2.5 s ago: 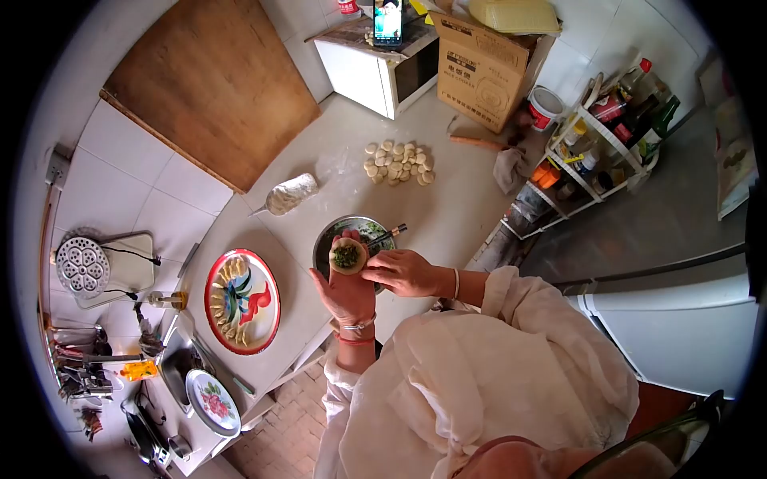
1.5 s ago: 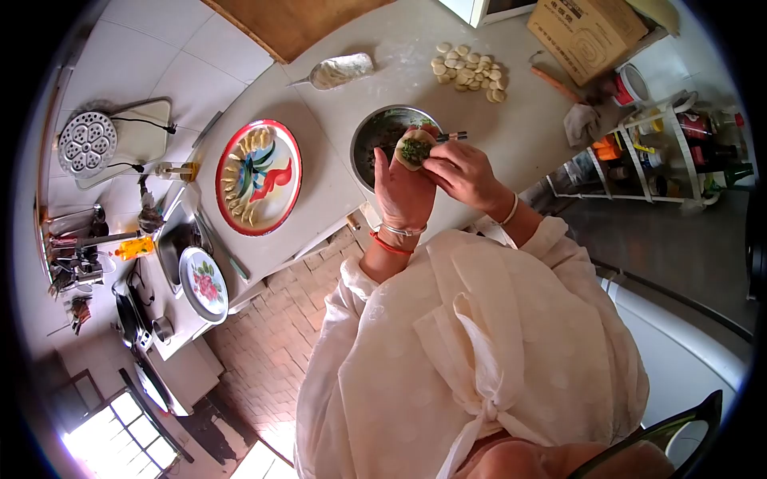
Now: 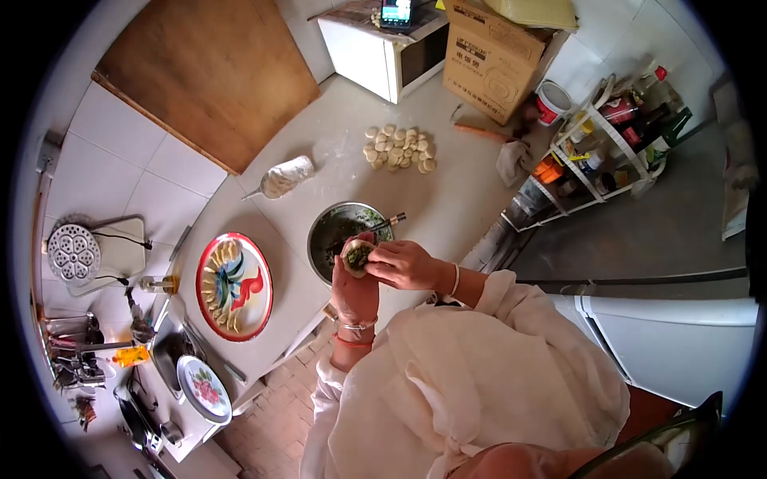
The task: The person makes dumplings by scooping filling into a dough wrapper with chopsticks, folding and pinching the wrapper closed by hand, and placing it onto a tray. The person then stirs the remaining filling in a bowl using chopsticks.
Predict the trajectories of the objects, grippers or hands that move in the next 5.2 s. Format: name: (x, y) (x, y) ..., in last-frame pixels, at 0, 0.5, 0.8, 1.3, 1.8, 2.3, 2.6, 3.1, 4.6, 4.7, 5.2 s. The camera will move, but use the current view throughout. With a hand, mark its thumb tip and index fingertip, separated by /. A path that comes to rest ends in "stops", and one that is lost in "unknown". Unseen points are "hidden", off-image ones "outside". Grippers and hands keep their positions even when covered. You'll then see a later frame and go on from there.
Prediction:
dumpling (dough wrapper with green filling): (357, 256) (358, 273) (359, 274) (364, 274) (363, 275) (357, 267) (363, 266) (370, 263) (368, 270) stops
left hand: (337, 256)/(358, 235) (345, 260)/(354, 249) (350, 258)/(360, 250) (350, 267)/(369, 257) (366, 274)/(367, 260) (344, 269)/(351, 258) (349, 267)/(355, 253) (355, 266)/(361, 258) (359, 274)/(361, 267) (359, 271)/(357, 261) (341, 280)/(357, 248)
right hand: (376, 277)/(372, 270) (376, 289)/(375, 285) (377, 291)/(375, 287) (373, 272)/(374, 268) (369, 269)/(372, 269) (380, 261)/(381, 258) (375, 269)/(375, 264) (381, 265)/(381, 257) (372, 271)/(373, 267) (369, 273)/(369, 269) (376, 250)/(372, 254)

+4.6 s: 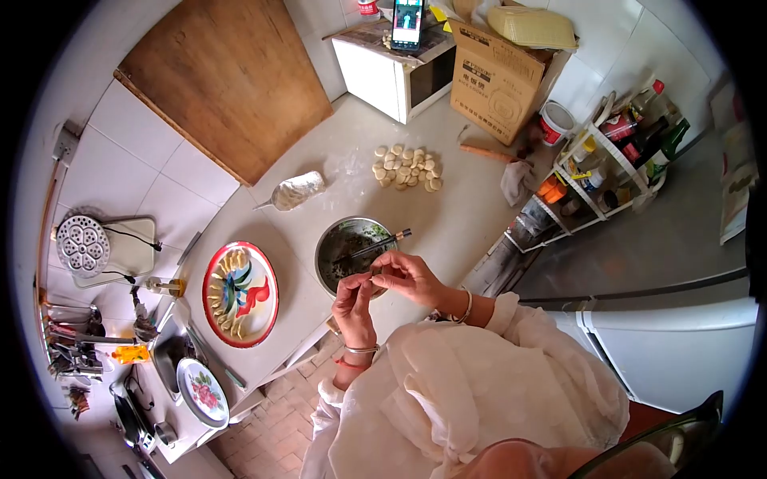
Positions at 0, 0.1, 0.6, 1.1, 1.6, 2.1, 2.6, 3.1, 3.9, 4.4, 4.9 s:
dumpling (dough wrapper with green filling): (373, 279) (370, 281) (367, 276) (371, 279) (376, 274) hidden hidden hidden (369, 279) (382, 277) (390, 275)
left hand: (364, 283)/(366, 276) (364, 280)/(363, 270) (347, 286)/(363, 257) (361, 281)/(370, 265) (370, 274)/(379, 259) (379, 269)/(393, 254) (373, 276)/(389, 264) (373, 279)/(388, 272) (333, 286)/(366, 257) (384, 280)/(362, 252) (398, 279)/(383, 248)
right hand: (377, 279)/(378, 276) (373, 281)/(374, 277) (381, 259)/(377, 263) (373, 277)/(373, 275) (382, 272)/(381, 265) (388, 265)/(379, 265) (382, 270)/(369, 272) (381, 274)/(371, 278) (387, 268)/(388, 268) (401, 265)/(397, 260) (402, 264)/(392, 266)

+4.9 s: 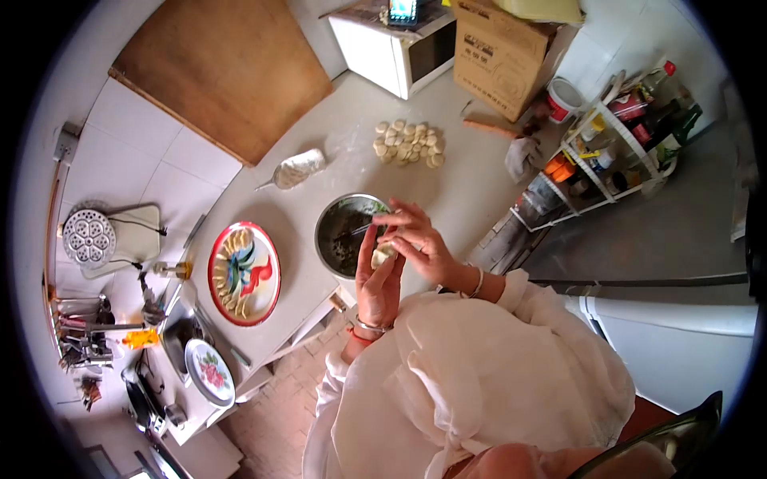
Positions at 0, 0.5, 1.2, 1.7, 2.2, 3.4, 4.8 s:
dumpling (dough wrapper with green filling): (382, 254) (386, 253) (383, 266) (375, 268) (373, 268) (357, 276) (245, 254)
left hand: (390, 258)/(376, 226) (390, 258)/(379, 230) (390, 269)/(373, 238) (391, 272)/(372, 241) (391, 270)/(369, 236) (380, 285)/(355, 257) (253, 268)/(242, 257)
right hand: (395, 242)/(384, 245) (392, 245)/(380, 237) (379, 262)/(373, 256) (373, 261)/(372, 263) (370, 263)/(369, 259) (358, 275)/(360, 273) (245, 249)/(245, 243)

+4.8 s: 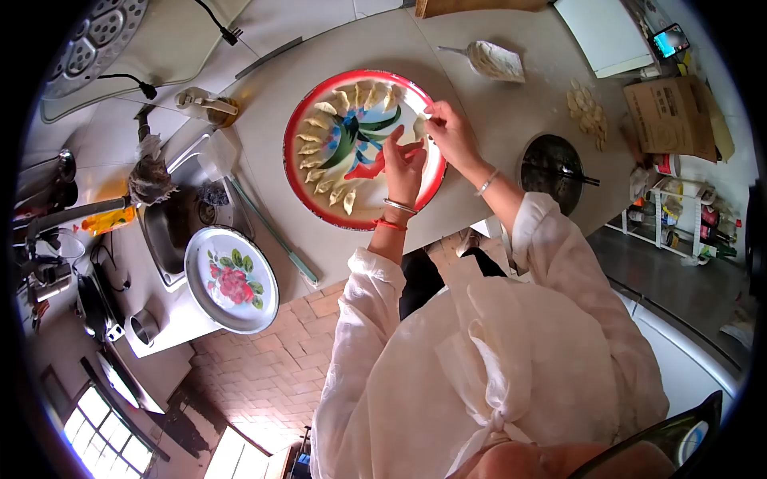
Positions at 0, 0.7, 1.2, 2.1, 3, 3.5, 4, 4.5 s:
dumpling (dough wrapper with green filling): (421, 127) (398, 105) (394, 103) (389, 98) (390, 95) (394, 95) (436, 83) (436, 83)
left hand: (421, 152)/(402, 128) (401, 125)/(394, 111) (403, 120)/(399, 108) (400, 121)/(392, 113) (402, 113)/(398, 108) (399, 111)/(397, 107) (392, 123)/(386, 115) (381, 222)/(380, 217)
right hand: (427, 122)/(428, 113) (414, 97)/(408, 96) (417, 107)/(407, 105) (401, 92)/(391, 89) (407, 93)/(401, 90) (407, 100)/(406, 102) (445, 101)/(450, 92) (435, 167)/(429, 184)

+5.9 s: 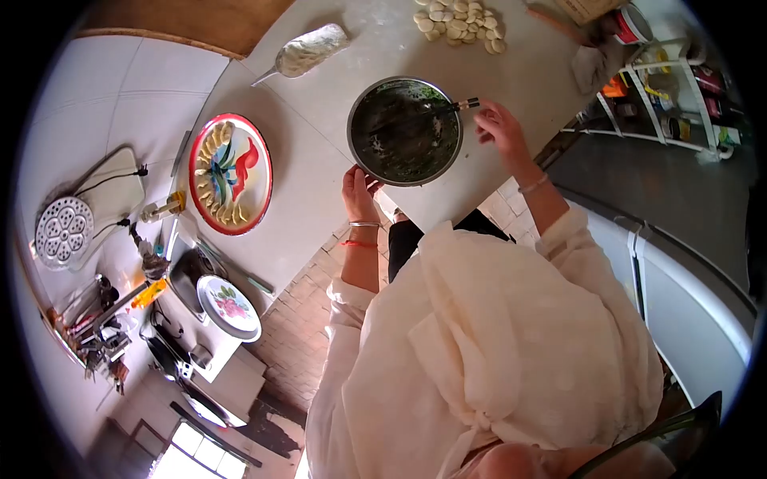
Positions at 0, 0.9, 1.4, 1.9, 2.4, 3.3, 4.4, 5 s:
steel bowl of filling: (405, 132) (401, 132) (395, 136) (392, 134) (390, 133) (387, 131) (387, 126) (382, 129)
pair of dark chopsticks: (439, 110) (364, 78) (410, 62) (457, 139) (434, 99) (444, 112) (394, 157) (382, 162)
left hand: (357, 170)/(364, 163) (382, 166)/(388, 158) (373, 171)/(383, 165) (377, 174)/(388, 166) (381, 174)/(391, 165) (385, 172)/(389, 157) (370, 176)/(394, 175) (370, 197)/(387, 195)
right hand: (482, 114)/(478, 105) (350, 82)/(360, 85) (398, 62)/(405, 65) (454, 141)/(454, 144) (429, 101)/(426, 99) (441, 111)/(435, 111) (395, 202)/(393, 193) (455, 143)/(466, 115)

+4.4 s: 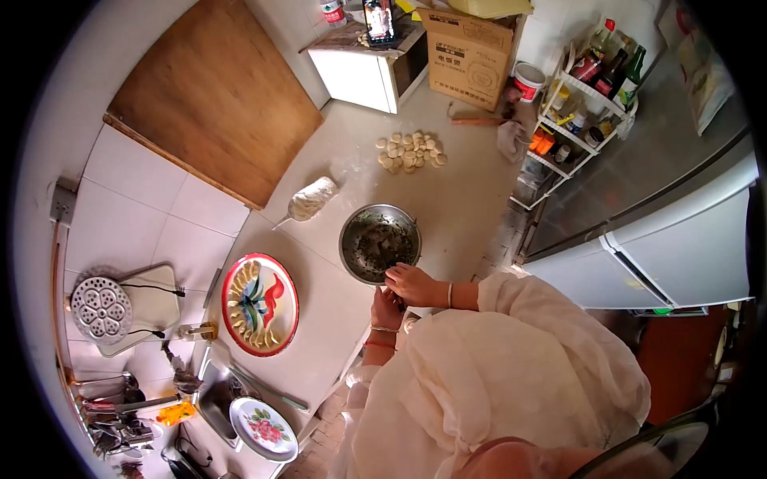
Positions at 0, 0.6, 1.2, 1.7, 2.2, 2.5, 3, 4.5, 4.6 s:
steel bowl of filling: (380, 244) (376, 246) (376, 246) (376, 246) (376, 246) (374, 246) (373, 245) (358, 229) (358, 230)
pair of dark chopsticks: (389, 263) (382, 268) (382, 268) (382, 268) (382, 268) (382, 268) (382, 268) (415, 214) (431, 232)
left hand: (376, 286)/(394, 281) (379, 301)/(393, 297) (373, 303)/(381, 297) (381, 303)/(388, 298) (369, 302)/(376, 296) (371, 291)/(378, 284) (374, 278)/(380, 277) (362, 295)/(362, 279) (361, 295)/(362, 278)
right hand: (397, 293)/(394, 286) (433, 243)/(434, 219) (433, 226)/(426, 210) (444, 257)/(442, 251) (436, 258)/(435, 258) (394, 238)/(391, 237) (406, 285)/(392, 279) (411, 235)/(405, 231) (419, 245)/(415, 241)

